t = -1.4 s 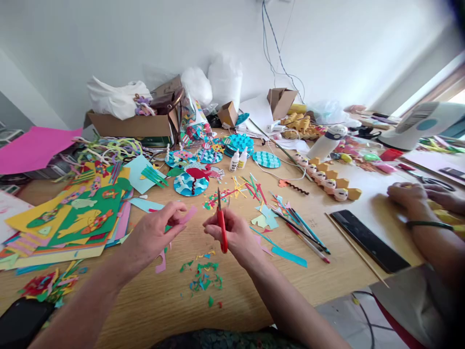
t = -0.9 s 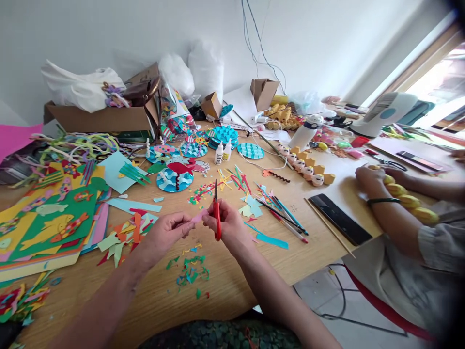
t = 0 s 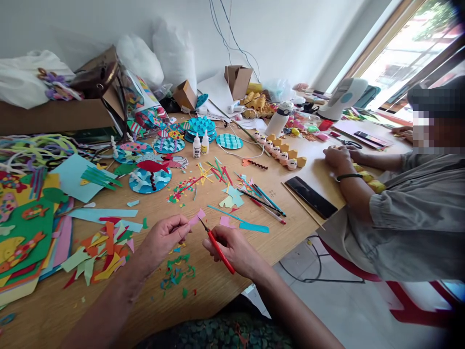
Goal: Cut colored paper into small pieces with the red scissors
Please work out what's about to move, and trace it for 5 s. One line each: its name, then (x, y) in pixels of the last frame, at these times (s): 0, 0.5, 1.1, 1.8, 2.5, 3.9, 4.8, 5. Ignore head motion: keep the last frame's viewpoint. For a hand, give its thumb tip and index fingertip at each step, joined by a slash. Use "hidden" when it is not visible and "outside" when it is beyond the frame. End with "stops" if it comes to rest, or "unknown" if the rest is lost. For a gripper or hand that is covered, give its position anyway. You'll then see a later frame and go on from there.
red scissors: (217, 247) (220, 247) (213, 249) (217, 227) (219, 243) (210, 249) (208, 256) (198, 268)
pink paper strip: (195, 220) (192, 225) (196, 225) (196, 227) (189, 223) (190, 222) (186, 235) (169, 253)
left hand: (192, 225)/(191, 236) (195, 228)/(193, 236) (199, 225)/(196, 237) (196, 226)/(195, 219) (188, 225)/(184, 233) (190, 223)/(190, 228) (190, 234)/(189, 242) (176, 251)/(173, 263)
right hand: (202, 241)/(211, 252) (205, 241)/(216, 254) (201, 247)/(215, 253) (203, 232)/(209, 230) (207, 235)/(217, 244) (200, 246)/(212, 252) (197, 254)/(210, 262) (186, 269)/(200, 277)

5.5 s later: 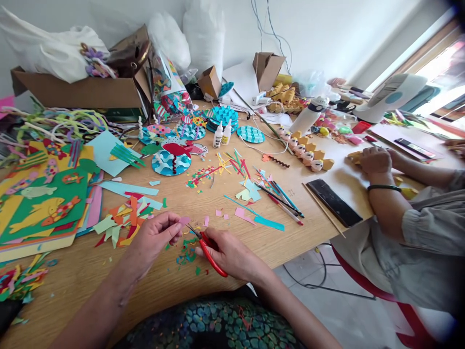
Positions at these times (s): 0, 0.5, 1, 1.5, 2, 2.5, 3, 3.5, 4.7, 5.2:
red scissors: (207, 249) (215, 245) (236, 226) (213, 219) (209, 217) (207, 229) (211, 204) (206, 205) (206, 230) (207, 232)
pink paper strip: (184, 222) (200, 222) (188, 205) (186, 207) (186, 209) (183, 209) (195, 208) (194, 207) (189, 206) (188, 209)
left hand: (184, 224)/(187, 226) (202, 223)/(203, 226) (193, 206)/(190, 209) (187, 209)/(187, 210) (186, 209)/(188, 209) (184, 209)/(181, 210) (195, 207)/(193, 213) (196, 209)/(195, 217) (191, 207)/(193, 213) (188, 209)/(191, 213)
right hand: (194, 249)/(206, 251) (204, 244)/(215, 250) (227, 223)/(236, 232) (211, 219)/(216, 226) (208, 217)/(212, 222) (202, 231)/(209, 237) (195, 208)/(204, 207) (197, 208)/(202, 208) (192, 229)/(211, 234) (194, 232)/(212, 238)

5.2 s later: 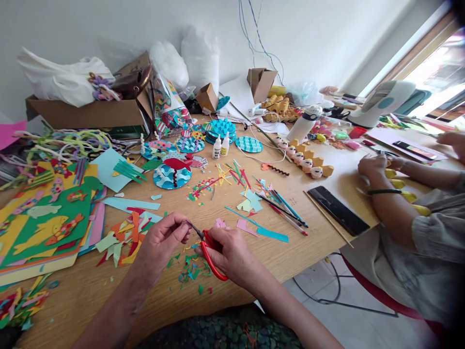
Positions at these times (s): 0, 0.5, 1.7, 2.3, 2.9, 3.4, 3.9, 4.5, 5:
red scissors: (209, 248) (208, 250) (210, 254) (208, 256) stops
pink paper strip: (189, 225) (188, 226) (190, 231) (191, 234) (190, 234) (186, 233) stops
left hand: (188, 225)/(192, 229) (186, 227)/(190, 229) (186, 230)/(189, 232) (190, 234)/(195, 237) (188, 235)/(192, 236) (184, 233)/(187, 235) (187, 236)/(190, 239) (185, 236)/(187, 238) (184, 234)/(186, 236)
right hand: (195, 248)/(214, 254) (195, 251)/(214, 256) (195, 257)/(215, 261) (192, 259)/(212, 261) (195, 261)/(215, 264) (195, 262)/(215, 265) (193, 262)/(212, 264) (196, 263)/(216, 265) (195, 262)/(216, 265)

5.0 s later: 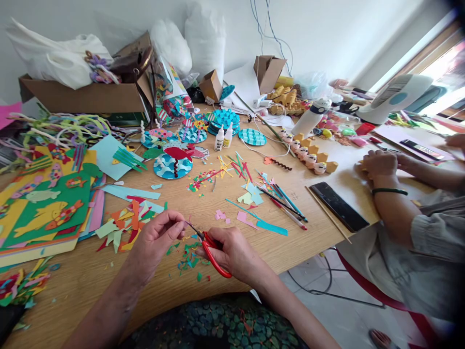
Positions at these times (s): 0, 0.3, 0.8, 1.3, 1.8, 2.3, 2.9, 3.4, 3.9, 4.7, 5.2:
red scissors: (209, 247) (208, 247) (209, 248) (209, 249) (209, 249) (208, 253) (208, 253) (209, 258) (209, 248) (203, 257) (219, 242)
pink paper strip: (186, 223) (186, 224) (187, 226) (186, 224) (186, 229) (183, 231) (184, 234) (177, 240) (190, 193) (192, 182) hidden
left hand: (184, 223)/(186, 225) (186, 226)/(189, 229) (184, 227)/(188, 230) (184, 226)/(186, 229) (185, 229)/(187, 234) (181, 230)/(184, 235) (185, 234)/(185, 242) (178, 239)/(175, 248) (191, 195)/(188, 202) (192, 182)/(191, 187) (197, 221)/(212, 229)
right hand: (195, 251)/(216, 255) (195, 251)/(214, 254) (196, 251)/(214, 255) (195, 252)/(215, 256) (196, 253)/(213, 256) (196, 255)/(213, 259) (195, 259)/(213, 260) (198, 264)/(213, 265) (201, 251)/(213, 250) (198, 264)/(207, 256) (214, 242)/(222, 241)

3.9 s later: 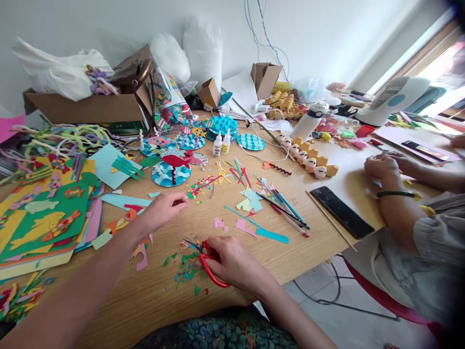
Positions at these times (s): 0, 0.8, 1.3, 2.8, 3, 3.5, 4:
red scissors: (206, 259) (201, 269) (217, 252) (252, 237) (249, 236) (222, 216) (210, 212)
pink paper strip: (187, 202) (190, 190) hidden hidden hidden hidden hidden
small pink paper piece: (218, 223) (218, 223) (218, 223) (218, 223) (217, 217) (203, 213) (193, 216)
left hand: (188, 204)/(185, 210) (190, 190)/(189, 195) (194, 230)/(209, 238) (219, 222)/(216, 223) (214, 217)/(214, 220) (205, 217)/(203, 219) (192, 217)/(187, 218)
right hand: (198, 263)/(210, 261) (194, 276)/(205, 267) (211, 253)/(221, 251) (240, 232)/(253, 240) (235, 232)/(249, 239) (207, 220)/(212, 217) (197, 215)/(205, 215)

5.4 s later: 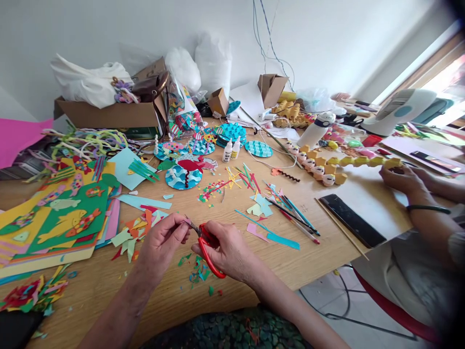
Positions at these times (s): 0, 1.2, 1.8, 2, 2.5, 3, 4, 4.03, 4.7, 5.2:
red scissors: (204, 244) (211, 251) (211, 254) (211, 255) (213, 256) (211, 258) stops
small pink paper piece: (189, 224) (189, 231) (192, 232) (192, 232) (189, 232) (193, 237) (189, 237) stops
left hand: (189, 225)/(192, 230) (186, 230)/(190, 234) (190, 234)/(194, 238) (191, 234)/(193, 240) (185, 232)/(188, 237) (191, 237)/(196, 240) (186, 239)/(189, 242) stops
right hand: (191, 246)/(209, 248) (196, 252)/(217, 258) (197, 259)/(216, 260) (197, 260)/(217, 261) (198, 261)/(218, 262) (198, 264)/(216, 262) (198, 265)/(217, 266) stops

